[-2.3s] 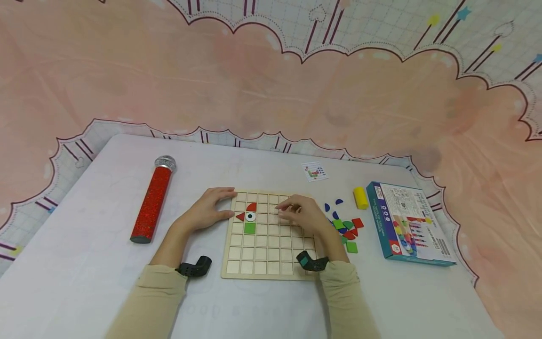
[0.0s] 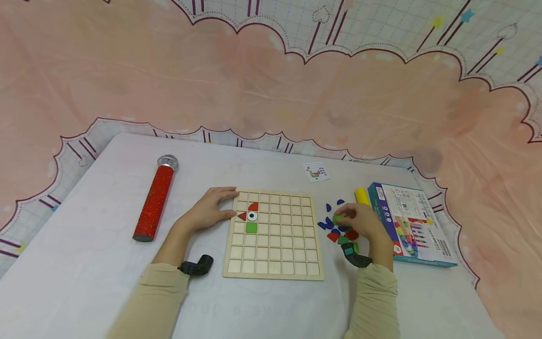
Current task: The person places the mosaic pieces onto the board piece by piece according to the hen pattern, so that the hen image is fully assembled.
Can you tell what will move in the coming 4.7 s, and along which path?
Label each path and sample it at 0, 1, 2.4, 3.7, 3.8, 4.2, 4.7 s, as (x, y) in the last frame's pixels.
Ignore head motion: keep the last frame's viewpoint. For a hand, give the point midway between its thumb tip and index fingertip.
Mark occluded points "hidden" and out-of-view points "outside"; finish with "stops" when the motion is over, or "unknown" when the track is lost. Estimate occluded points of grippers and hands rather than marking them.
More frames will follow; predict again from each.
light green square tile: (337, 219) (295, 218) (250, 238) stops
right hand: (330, 217) (292, 215) (246, 234) (246, 236) (246, 235) (275, 220) (333, 221)

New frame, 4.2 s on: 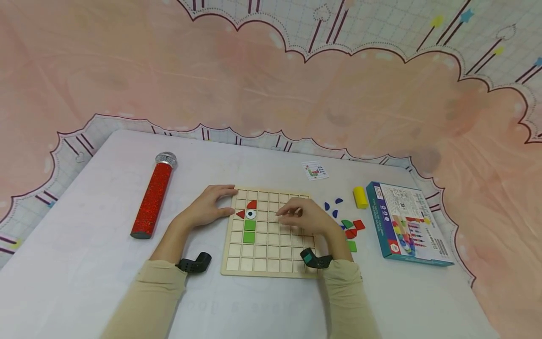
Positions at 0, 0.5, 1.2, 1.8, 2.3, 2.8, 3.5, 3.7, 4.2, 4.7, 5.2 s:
dark green quarter-circle tile: (341, 239) (341, 239) (337, 232) (336, 227) (335, 225) (334, 224) (327, 218) (317, 216) (273, 226) (252, 243) (248, 250)
right hand: (274, 219) (332, 220) (329, 227) (327, 227) (326, 225) (326, 225) (323, 216) (312, 215) (269, 224) (249, 240) (246, 245)

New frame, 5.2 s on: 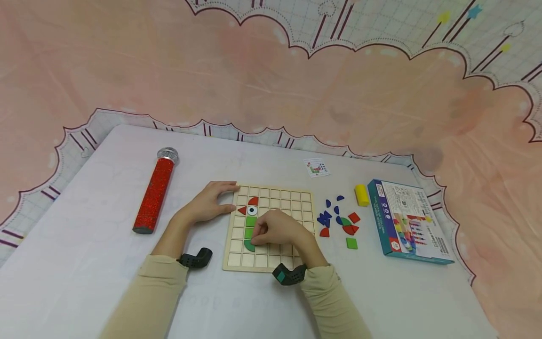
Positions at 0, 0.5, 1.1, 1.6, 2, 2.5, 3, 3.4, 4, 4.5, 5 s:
light green square tile: (351, 243) (351, 243) (351, 243) (351, 243) (352, 244) (346, 240) (326, 230) (274, 244) (262, 248) stops
right hand: (247, 242) (248, 242) (248, 242) (312, 215) (339, 243) (335, 240) (318, 228) (270, 239) (256, 245) (256, 246) (264, 232)

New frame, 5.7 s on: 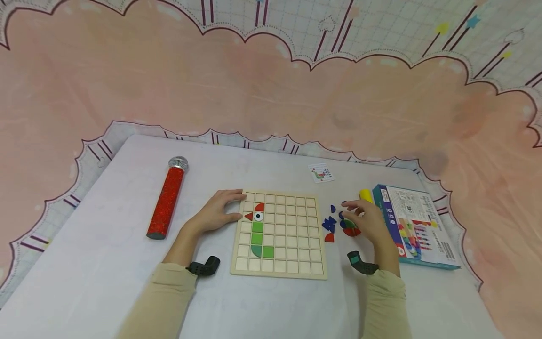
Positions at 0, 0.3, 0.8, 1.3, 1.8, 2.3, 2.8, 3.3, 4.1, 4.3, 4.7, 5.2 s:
dark green quarter-circle tile: (349, 224) (349, 224) (349, 224) (349, 222) (348, 218) (329, 220) (305, 230) (283, 245) (278, 251) stops
right hand: (336, 209) (339, 217) (341, 221) (341, 222) (340, 218) (323, 219) (299, 230) (280, 242) (276, 248) stops

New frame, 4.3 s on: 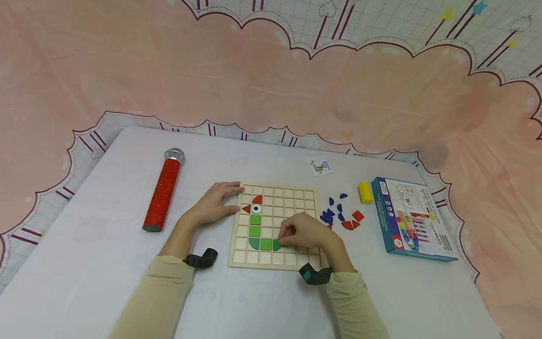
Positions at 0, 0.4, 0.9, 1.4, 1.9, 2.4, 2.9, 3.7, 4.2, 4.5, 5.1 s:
red triangle tile: (356, 224) (356, 224) (356, 224) (356, 224) (356, 224) (356, 223) (356, 220) (348, 214) (300, 221) (272, 242) (266, 255)
right hand: (274, 243) (273, 241) (276, 243) (282, 234) (341, 218) (346, 223) (347, 222) (339, 214) (294, 221) (268, 239) (260, 253)

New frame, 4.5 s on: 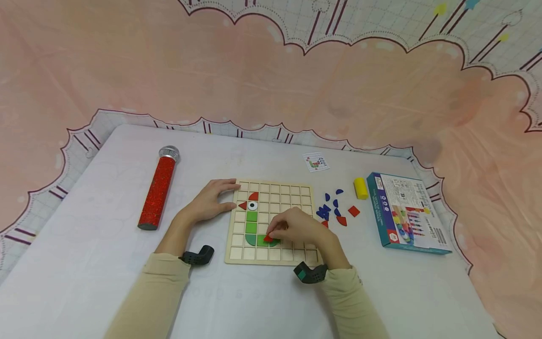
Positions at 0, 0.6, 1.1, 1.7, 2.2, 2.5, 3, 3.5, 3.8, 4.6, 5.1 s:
red triangle tile: (268, 239) (262, 252) stops
red quarter-circle tile: (325, 224) (325, 224) (325, 224) (325, 224) (325, 224) (325, 224) (324, 225) (325, 223) (327, 222) (295, 212) (278, 221)
right hand: (264, 236) (257, 250) (256, 252) (257, 247) (299, 219) (323, 218) (318, 224) (320, 224) (320, 223) (286, 213) (271, 222)

